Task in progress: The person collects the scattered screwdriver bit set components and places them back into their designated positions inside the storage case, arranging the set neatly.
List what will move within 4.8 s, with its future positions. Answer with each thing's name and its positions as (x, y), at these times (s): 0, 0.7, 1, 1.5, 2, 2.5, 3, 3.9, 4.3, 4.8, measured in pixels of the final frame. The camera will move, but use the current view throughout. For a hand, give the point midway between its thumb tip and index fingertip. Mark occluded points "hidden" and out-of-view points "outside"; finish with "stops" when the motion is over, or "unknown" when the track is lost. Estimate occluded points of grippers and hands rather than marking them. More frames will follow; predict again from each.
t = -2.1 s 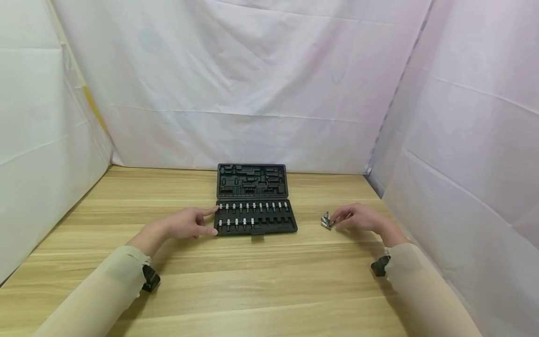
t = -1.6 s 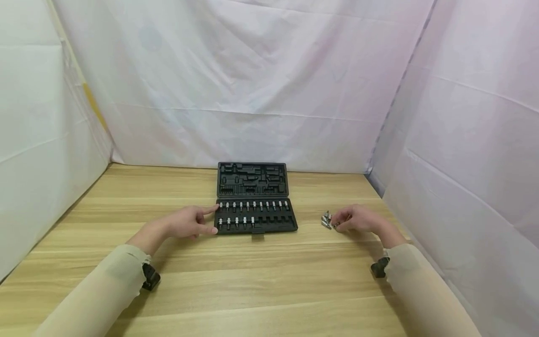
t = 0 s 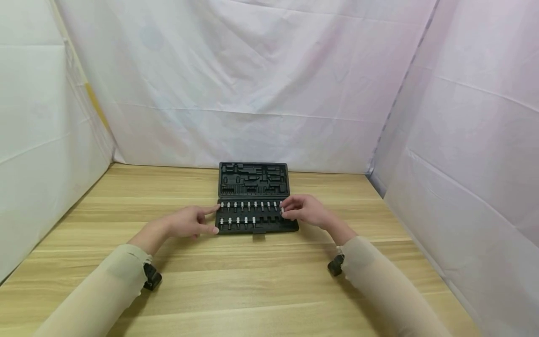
silver screwdriver bit socket: (282, 212) (262, 214) (262, 214) (261, 219) stops
right hand: (282, 212) (262, 216) (261, 215) (260, 220) (258, 217) stops

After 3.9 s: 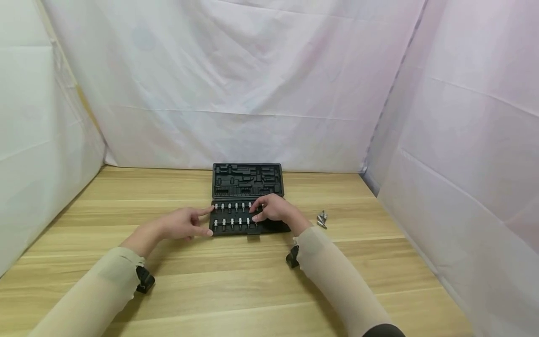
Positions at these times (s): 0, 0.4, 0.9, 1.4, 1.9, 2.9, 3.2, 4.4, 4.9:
silver screwdriver bit socket: (324, 219) (324, 219) (324, 219) (324, 219) (324, 219) (325, 218) (326, 219) (322, 209) (300, 203)
right hand: (251, 217) (249, 218) (250, 218) (252, 215) (291, 202) (329, 219) (330, 221) (326, 210) (301, 204)

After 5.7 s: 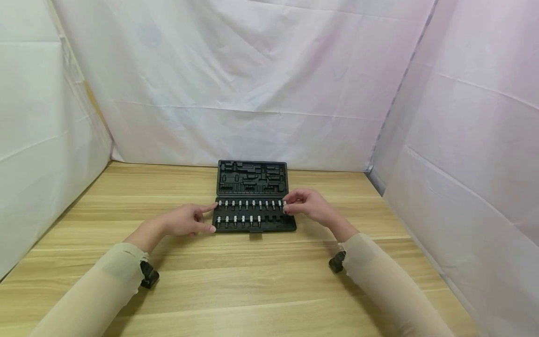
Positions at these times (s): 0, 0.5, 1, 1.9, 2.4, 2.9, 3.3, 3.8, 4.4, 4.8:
silver screwdriver bit socket: (285, 205) (276, 207) (267, 214) (266, 218) stops
right hand: (284, 206) (276, 208) (267, 217) (266, 218) (267, 219) (261, 216) stops

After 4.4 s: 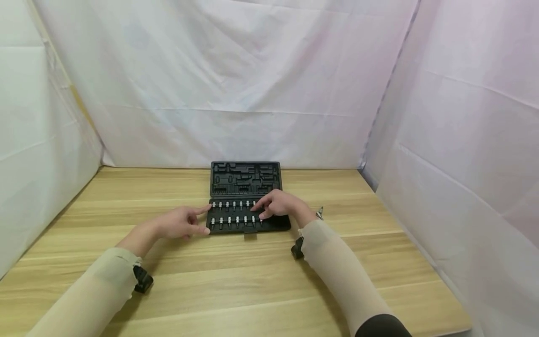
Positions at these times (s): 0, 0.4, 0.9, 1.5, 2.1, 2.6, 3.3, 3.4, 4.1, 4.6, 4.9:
silver screwdriver bit socket: (321, 210) (321, 210) (321, 210) (321, 210) (321, 210) (321, 210) (323, 207) (323, 202) (296, 200) (280, 204) (276, 207)
right hand: (256, 215) (255, 215) (256, 215) (276, 202) (317, 203) (324, 212) (326, 208) (325, 203) (296, 200) (279, 204) (275, 208)

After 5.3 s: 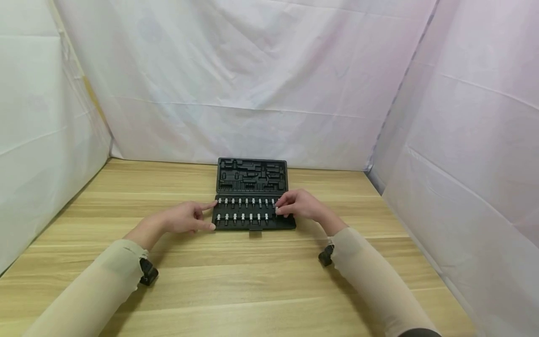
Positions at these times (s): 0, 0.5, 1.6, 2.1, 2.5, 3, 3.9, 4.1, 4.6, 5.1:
silver screwdriver bit socket: (324, 216) (324, 216) (324, 216) (324, 216) (324, 216) (324, 216) (324, 213) (325, 212) (324, 212) (317, 195)
right hand: (276, 211) (274, 215) (270, 213) (272, 213) (285, 204) (319, 208) (325, 214) (326, 213) (327, 214) (318, 196)

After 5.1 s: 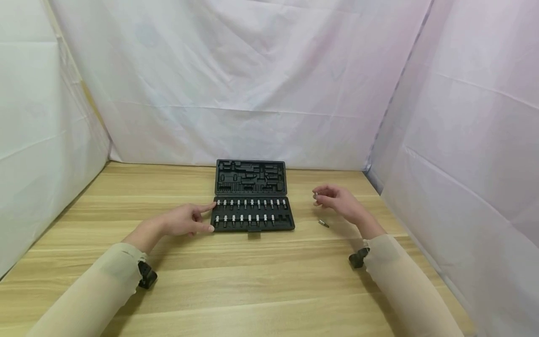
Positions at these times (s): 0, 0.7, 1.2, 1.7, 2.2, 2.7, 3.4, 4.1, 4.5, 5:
silver screwdriver bit socket: (316, 196) (297, 200) (284, 211) (281, 216) stops
right hand: (317, 196) (299, 201) (284, 212) (282, 218) (281, 217) (275, 214) stops

